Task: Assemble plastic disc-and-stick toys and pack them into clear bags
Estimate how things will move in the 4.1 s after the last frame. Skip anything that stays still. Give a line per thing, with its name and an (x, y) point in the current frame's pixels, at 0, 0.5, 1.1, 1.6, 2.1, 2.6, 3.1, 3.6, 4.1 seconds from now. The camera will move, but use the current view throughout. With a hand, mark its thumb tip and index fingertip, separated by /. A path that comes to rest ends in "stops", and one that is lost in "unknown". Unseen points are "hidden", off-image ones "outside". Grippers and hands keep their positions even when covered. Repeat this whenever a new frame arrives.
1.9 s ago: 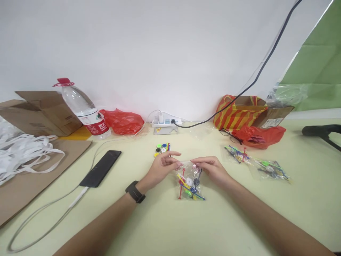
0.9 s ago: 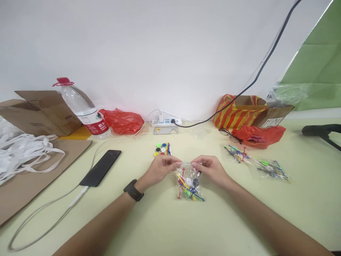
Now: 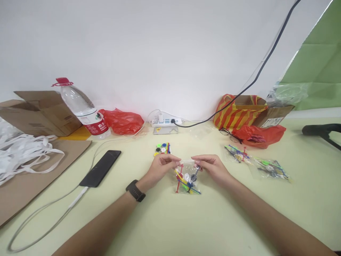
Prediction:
clear bag of colorful toys: (188, 178) (189, 180) (190, 179) (208, 164) (225, 151) stops
green plastic disc: (159, 146) (159, 146) (159, 146) (159, 146) (169, 150) (183, 163) (186, 160) (184, 157) (185, 157)
blue plastic disc: (164, 145) (164, 145) (164, 145) (164, 145) (176, 155) (189, 165) (190, 163) (193, 156) (193, 156)
red plastic disc: (162, 154) (162, 154) (162, 154) (162, 154) (166, 161) (171, 168) (171, 170) (170, 168) hidden
white plastic disc: (163, 149) (163, 149) (163, 149) (163, 149) (170, 157) (178, 166) (183, 167) (176, 165) hidden
green plastic stick: hidden hidden hidden hidden (170, 157) (178, 164) (186, 171) (183, 174) (194, 174)
blue plastic stick: (168, 148) (168, 148) (168, 148) (168, 148) (170, 157) hidden hidden hidden hidden
black plastic stick: hidden hidden hidden (171, 155) (174, 161) (195, 170) (193, 174) (195, 171) hidden
left hand: (180, 163)/(181, 161) (183, 164)/(184, 162) (184, 164)/(183, 167) (156, 143)/(154, 141) (174, 164)/(175, 150) (180, 169)/(185, 161) (183, 180)/(189, 165) (177, 164)/(182, 163) (186, 176)/(196, 162)
right hand: (195, 163)/(191, 160) (195, 165)/(192, 163) (195, 165)/(193, 168) (217, 150)/(215, 154) (194, 168)/(190, 154) (193, 171)/(189, 168) (198, 170)/(193, 170) (194, 173)/(188, 173) (203, 171)/(201, 173)

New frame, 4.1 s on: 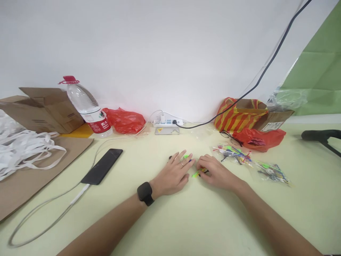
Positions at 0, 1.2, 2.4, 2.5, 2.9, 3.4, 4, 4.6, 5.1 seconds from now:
green plastic disc: (186, 157) (185, 171) (185, 168) (186, 168) (186, 169) (187, 166) (187, 167) (184, 163) (185, 164)
green plastic stick: (196, 174) hidden (180, 170) (180, 171) (183, 169) (184, 166) (186, 171) (184, 164) (186, 169)
left hand: (187, 176)/(197, 163) (191, 176)/(189, 173) (190, 171)/(193, 168) (190, 172)/(193, 168) (188, 171)/(192, 170) (189, 172)/(189, 159) (187, 165)/(186, 164) (184, 162)/(183, 161) (185, 165)/(182, 164)
right hand: (204, 172)/(202, 174) (199, 161)/(200, 163) (192, 170)/(189, 170) (193, 170)/(191, 171) (194, 171)/(192, 172) (195, 169)/(190, 171) (201, 165)/(200, 148) (201, 161)/(207, 179) (197, 164)/(199, 177)

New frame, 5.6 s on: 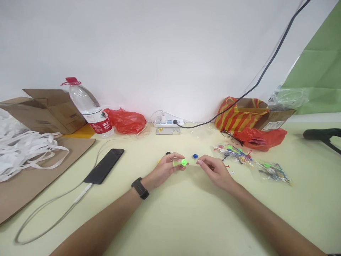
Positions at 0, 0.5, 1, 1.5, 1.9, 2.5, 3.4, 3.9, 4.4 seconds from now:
green plastic disc: (184, 162) (186, 163) (186, 163) (175, 150) (154, 138) (155, 143) (157, 150) stops
yellow plastic disc: (160, 162) (160, 162) (160, 162) (160, 162) (160, 162) (160, 162) (169, 166) (174, 168) (185, 172)
red plastic disc: (166, 158) (166, 158) (166, 158) (166, 158) (166, 158) (166, 158) (174, 162) (179, 165) (184, 166)
black plastic disc: (168, 153) (168, 153) (168, 153) (168, 153) (168, 153) (168, 153) (176, 156) (180, 158) (182, 161)
white plastic disc: (174, 154) (174, 154) (174, 154) (174, 154) (174, 154) (174, 154) (180, 158) (190, 164) (190, 164)
green plastic stick: (184, 164) (186, 165) (186, 164) (175, 151) (154, 138) (156, 142) (158, 148) stops
blue plastic stick: (219, 167) (219, 167) (219, 167) (219, 167) (219, 167) (219, 167) (219, 167) (219, 167) (211, 162)
black plastic stick: (223, 169) (223, 169) (223, 169) (223, 169) (223, 169) (223, 169) (223, 169) (223, 169) (211, 168)
left hand: (184, 162)/(185, 160) (186, 163)/(188, 161) (186, 162)/(185, 161) (174, 150)/(174, 148) (153, 139)/(151, 138) (154, 139)/(154, 141) (185, 174)/(186, 156) (181, 170)/(181, 158) (183, 171)/(187, 161)
right hand: (199, 162)/(198, 168) (195, 171)/(189, 166) (199, 167)/(202, 180) (212, 151)/(212, 162) (202, 159)/(200, 157) (202, 163)/(198, 157) (223, 168)/(217, 166) (224, 170)/(220, 168) (223, 167)/(218, 167)

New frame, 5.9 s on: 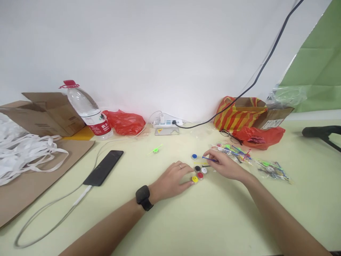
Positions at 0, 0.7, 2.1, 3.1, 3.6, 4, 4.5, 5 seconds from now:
blue plastic disc: (194, 156) (194, 156) (186, 167) (183, 165) (183, 167) stops
blue plastic stick: (210, 159) hidden hidden (190, 159) (188, 162) stops
left hand: (194, 185)/(196, 177) (195, 191)/(200, 182) (187, 173)/(190, 168) (187, 170)/(188, 165) (188, 172)/(189, 168) stops
right hand: (209, 161)/(204, 159) (194, 174)/(192, 163) (192, 176)/(187, 168) (191, 162)/(187, 165) (192, 166)/(189, 165) (192, 165)/(192, 167) (191, 164)/(190, 171) (192, 164)/(193, 171)

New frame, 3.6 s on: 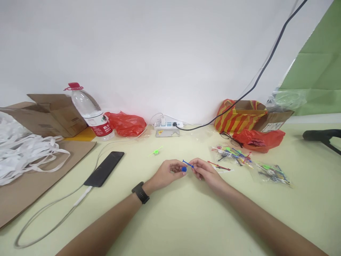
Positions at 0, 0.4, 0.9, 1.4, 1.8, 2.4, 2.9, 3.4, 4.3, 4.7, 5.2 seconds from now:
blue plastic stick: (189, 164) (188, 164) (188, 163) (187, 165) (180, 167) (180, 170) (179, 172) (180, 174) (184, 166) stops
left hand: (188, 174)/(189, 169) (188, 174)/(189, 170) (189, 174)/(190, 171) (188, 174)/(189, 172) (188, 173)/(189, 170) (189, 174)/(189, 171) (190, 175)/(189, 173) (190, 176)/(187, 176) (183, 166)/(184, 164) stops
right hand: (192, 168)/(190, 167) (192, 167)/(192, 169) (192, 166)/(191, 173) (193, 166)/(193, 173) (190, 171)/(188, 173) (189, 172)/(190, 174) (189, 174)/(190, 178) (190, 174)/(191, 178) (194, 170)/(199, 180) (197, 165)/(204, 183) (195, 167)/(201, 183)

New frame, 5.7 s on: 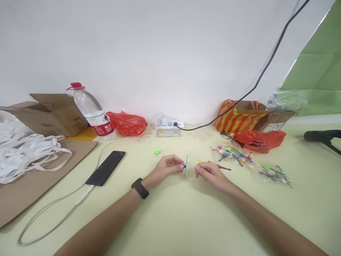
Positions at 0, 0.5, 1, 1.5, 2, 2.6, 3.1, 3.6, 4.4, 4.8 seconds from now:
blue plastic disc: (184, 167) (185, 167) (185, 168) (184, 168) (184, 167) (184, 164) (182, 161) (176, 153) stops
blue plastic stick: (185, 166) (185, 167) (186, 169) (184, 168) (186, 168) (184, 164) (182, 161) (178, 154) (176, 150) (175, 151)
left hand: (185, 167)/(184, 165) (185, 167)/(184, 166) (185, 168)/(185, 166) (185, 167)/(184, 166) (185, 166)/(185, 165) (183, 166)/(182, 164) (182, 162)/(180, 160) (174, 154)/(175, 152) stops
right hand: (195, 167)/(198, 179) (193, 169)/(189, 170) (193, 171)/(188, 166) (197, 171)/(208, 184) (196, 171)/(206, 181) (201, 160)/(205, 183) (225, 141)/(221, 156) (215, 161)/(217, 165) (219, 166)/(222, 168) (219, 162)/(224, 165)

